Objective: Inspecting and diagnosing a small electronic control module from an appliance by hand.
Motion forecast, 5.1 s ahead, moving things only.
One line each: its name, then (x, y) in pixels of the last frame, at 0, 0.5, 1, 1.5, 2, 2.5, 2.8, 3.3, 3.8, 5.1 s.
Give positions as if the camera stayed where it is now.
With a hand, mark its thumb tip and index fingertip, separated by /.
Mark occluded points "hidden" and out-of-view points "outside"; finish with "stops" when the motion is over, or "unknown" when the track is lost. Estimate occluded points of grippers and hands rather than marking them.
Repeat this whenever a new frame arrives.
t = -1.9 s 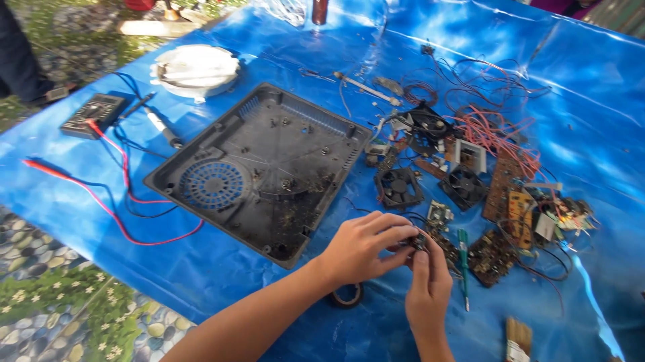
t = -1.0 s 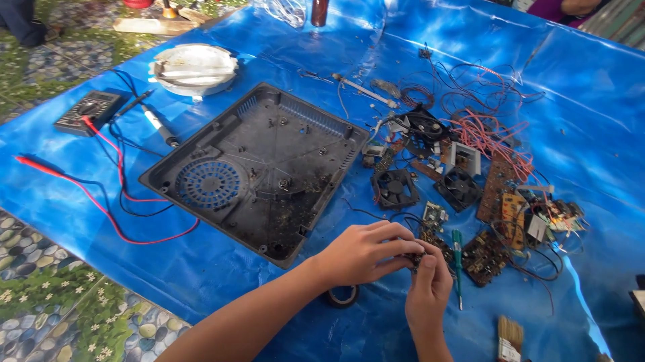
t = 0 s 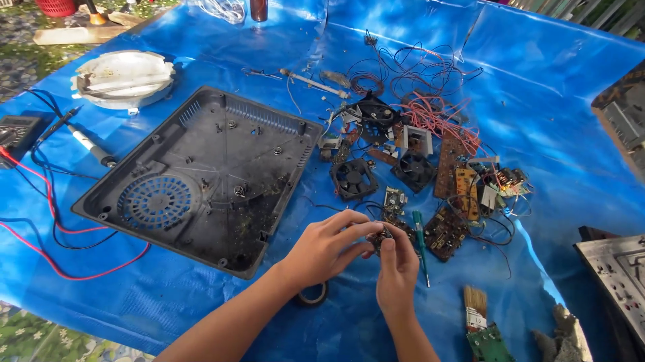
small circuit module with copper coil: (378, 239) (380, 228) (378, 227) (374, 227) (381, 229) (378, 227) (375, 229) (374, 230) (373, 225) (370, 226)
left hand: (372, 247)/(379, 225) (376, 248)/(381, 216) (366, 236)/(370, 215) (365, 230)/(367, 218) (366, 231)/(372, 223) (367, 224)/(370, 220) (320, 198)/(347, 203) (325, 203)/(347, 202) (364, 230)/(365, 218) (361, 224)/(360, 219)
right hand: (387, 240)/(377, 224) (391, 237)/(392, 214) (388, 237)/(385, 213) (382, 237)/(378, 223) (387, 236)/(384, 222) (385, 236)/(381, 224) (387, 236)/(382, 225) (386, 237)/(380, 225) (381, 236)/(381, 218) (392, 236)/(376, 228)

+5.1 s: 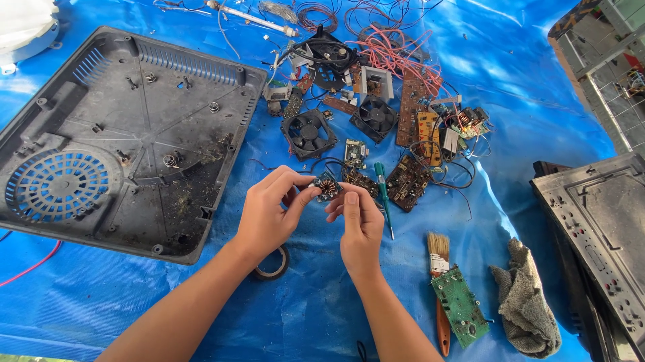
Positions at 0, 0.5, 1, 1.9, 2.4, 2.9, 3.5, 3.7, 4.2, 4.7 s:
right hand: (351, 195)/(334, 187) (343, 194)/(332, 184) (341, 197)/(333, 184) (340, 195)/(340, 175) (343, 197)/(336, 186) (334, 199)/(333, 186) (334, 200)/(332, 185) (338, 197)/(331, 186) stops

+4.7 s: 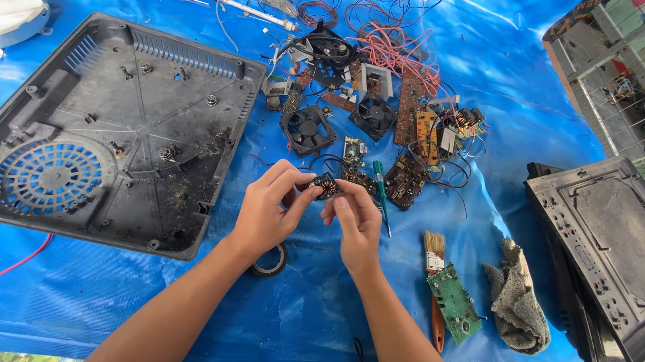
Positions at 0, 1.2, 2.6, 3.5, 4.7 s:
left hand: (315, 186)/(315, 179) (318, 188)/(317, 180) (315, 186)/(316, 180) (325, 196)/(329, 172) (327, 197)/(334, 178)

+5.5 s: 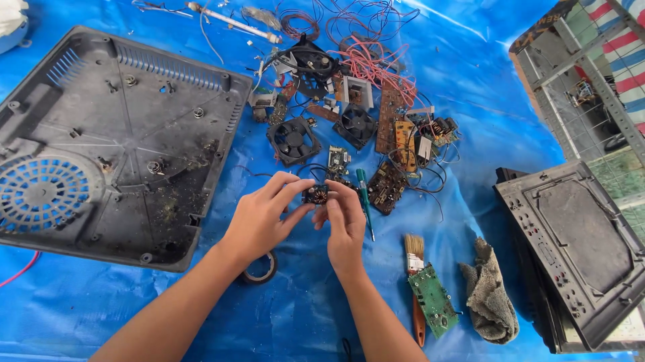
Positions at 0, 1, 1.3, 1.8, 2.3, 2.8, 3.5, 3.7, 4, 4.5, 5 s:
left hand: (308, 203)/(312, 184) (307, 203)/(308, 190) (308, 200)/(309, 183) (324, 220)/(311, 180) (319, 215)/(303, 173) (315, 215)/(310, 182) (303, 196)/(308, 194) (302, 197)/(307, 195) (302, 196)/(304, 197) (301, 198)/(299, 206) (274, 190)/(301, 171)
right hand: (336, 200)/(328, 183) (328, 206)/(323, 181) (319, 211)/(325, 180) (317, 204)/(331, 185) (304, 214)/(327, 199) (302, 214)/(323, 206) (312, 208)/(330, 189) (311, 208)/(327, 188) (309, 209)/(320, 188) (309, 213)/(319, 189) (331, 202)/(331, 181)

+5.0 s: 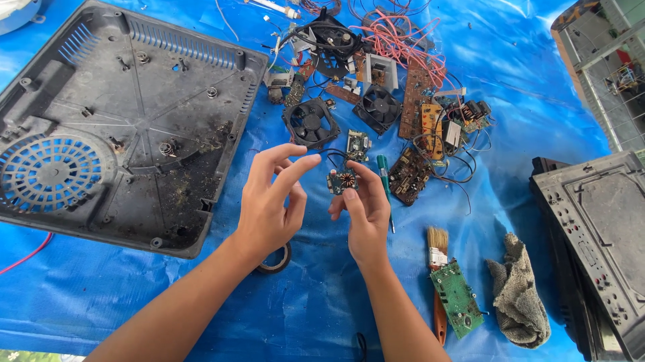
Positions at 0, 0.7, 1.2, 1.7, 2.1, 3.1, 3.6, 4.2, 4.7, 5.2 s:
small circuit module with copper coil: (343, 182) (334, 185) (338, 181) (339, 183) (337, 180) (334, 185) stops
left hand: (289, 176)/(319, 156) (327, 191)/(332, 175) (330, 189)/(326, 175) (324, 185)/(327, 175) (325, 185)/(323, 163) (325, 183)/(330, 186) (323, 184)/(328, 184) (322, 188)/(328, 188) stops
right hand: (350, 190)/(350, 167) (343, 191)/(339, 173) (344, 188)/(340, 170) (343, 191)/(349, 164) (342, 192)/(352, 170) (329, 197)/(339, 170) (338, 199)/(328, 172) (329, 196)/(332, 170) (333, 192)/(339, 165) (336, 192)/(334, 166)

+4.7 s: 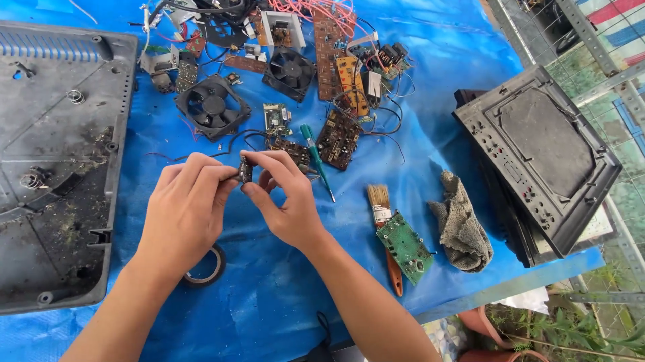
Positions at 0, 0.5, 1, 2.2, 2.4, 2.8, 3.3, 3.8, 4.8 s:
small circuit module with copper coil: (245, 171) (242, 173) (247, 190) (251, 191) (251, 190) (247, 181) (246, 185) (246, 184) (250, 188)
left hand: (231, 178)/(234, 176) (235, 181)/(233, 180) (240, 187)/(247, 174) (246, 192)/(245, 183) (246, 193)/(243, 182) (240, 186)/(243, 175) (243, 190)/(239, 180) (239, 188)/(241, 175) (247, 192)/(242, 185)
right hand: (246, 182)/(244, 150) (246, 181)/(239, 152) (256, 189)/(244, 175) (262, 185)/(245, 179) (260, 184)/(243, 173) (258, 181)/(236, 161) (255, 181)/(234, 168) (258, 181)/(235, 169) (262, 180)/(229, 178)

